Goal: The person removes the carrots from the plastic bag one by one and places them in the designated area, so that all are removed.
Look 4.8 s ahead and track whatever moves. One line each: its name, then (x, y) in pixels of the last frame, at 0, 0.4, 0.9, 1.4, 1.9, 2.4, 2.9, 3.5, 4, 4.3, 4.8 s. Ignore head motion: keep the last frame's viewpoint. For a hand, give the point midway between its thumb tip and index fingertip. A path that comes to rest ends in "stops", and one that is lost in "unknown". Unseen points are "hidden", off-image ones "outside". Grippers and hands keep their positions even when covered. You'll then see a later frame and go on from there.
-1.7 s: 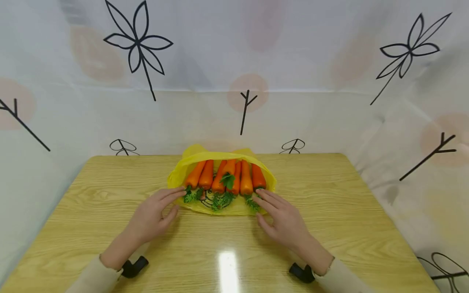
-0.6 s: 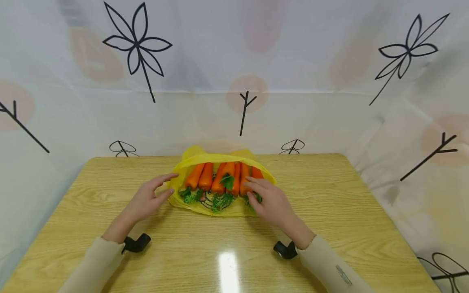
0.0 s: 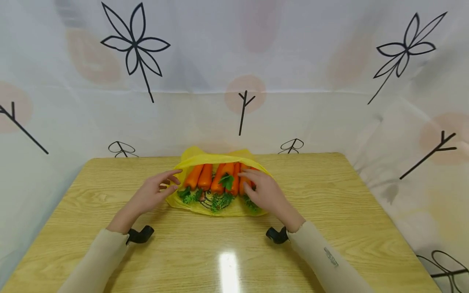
orange carrot with broad leaves: (229, 171) (229, 171) (229, 171) (229, 171) (227, 172) (225, 173) (224, 178) (220, 174) (220, 176) (223, 179) (239, 185)
right hand: (247, 179) (245, 171) (243, 169) (239, 174) (232, 175) (228, 180) (226, 182) (227, 181) (231, 183) (236, 185) (254, 189)

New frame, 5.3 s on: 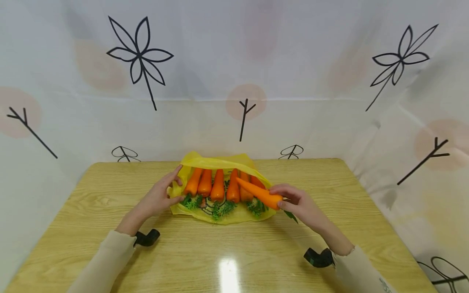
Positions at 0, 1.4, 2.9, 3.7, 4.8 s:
orange carrot with broad leaves: (262, 195) (291, 187) (278, 184) (275, 181) (275, 181)
right hand: (280, 199) (308, 191) (293, 186) (274, 187) (247, 190)

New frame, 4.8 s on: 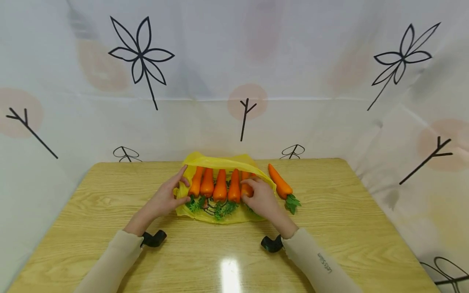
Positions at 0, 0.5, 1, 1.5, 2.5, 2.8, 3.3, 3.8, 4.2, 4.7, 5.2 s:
light orange carrot with feathery leaves: (246, 185) (244, 186) (243, 186) (245, 186) (252, 189) (254, 189) (255, 189) (257, 191) (265, 192) (293, 191) (307, 184)
right hand: (248, 190) (245, 192) (249, 191) (253, 191) (263, 194) (264, 192) (265, 192) (269, 193) (283, 194) (317, 193) (327, 186)

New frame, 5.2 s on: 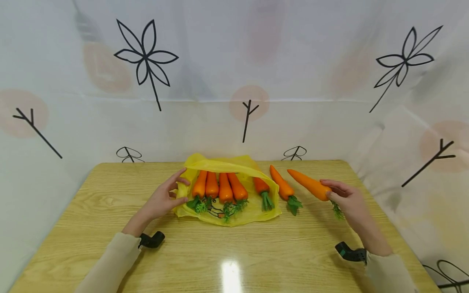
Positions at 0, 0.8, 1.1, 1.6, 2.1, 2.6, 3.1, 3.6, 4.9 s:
light orange carrot with feathery leaves: (311, 186) (301, 188) (297, 187) (293, 191) stops
red-orange carrot with thick stalks: (261, 186) (261, 186) (261, 186) (261, 186) (261, 186) (261, 186) (261, 186) (258, 190) (249, 189)
right hand: (330, 188) (316, 193) (313, 194) (314, 192) (312, 190) (287, 193) (265, 193) (260, 192) (257, 195)

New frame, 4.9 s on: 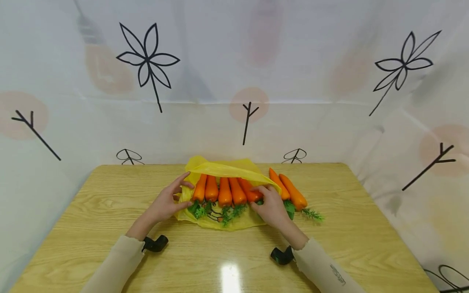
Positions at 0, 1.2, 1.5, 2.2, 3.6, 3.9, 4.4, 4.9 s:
red-orange carrot with thick stalks: (250, 190) (274, 183) (280, 185) (297, 193) (309, 190) (308, 190) (305, 192) (302, 190)
right hand: (257, 198) (286, 193) (294, 195) (314, 203) (325, 199) stops

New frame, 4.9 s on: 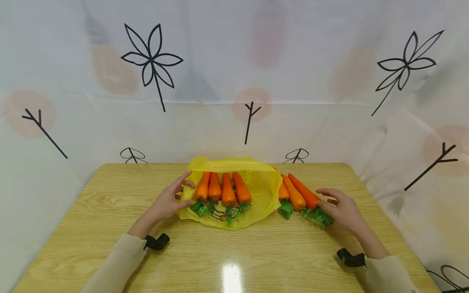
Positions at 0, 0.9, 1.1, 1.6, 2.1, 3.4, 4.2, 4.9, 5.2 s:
orange carrot with frilly leaves: (242, 189) (242, 189) (242, 189) (242, 189) (242, 189) (241, 189) (242, 189) (259, 190) (272, 193)
right hand: (324, 198) (294, 202) (286, 201) (270, 198) (260, 193) (247, 195) (249, 194) (270, 197) (286, 199)

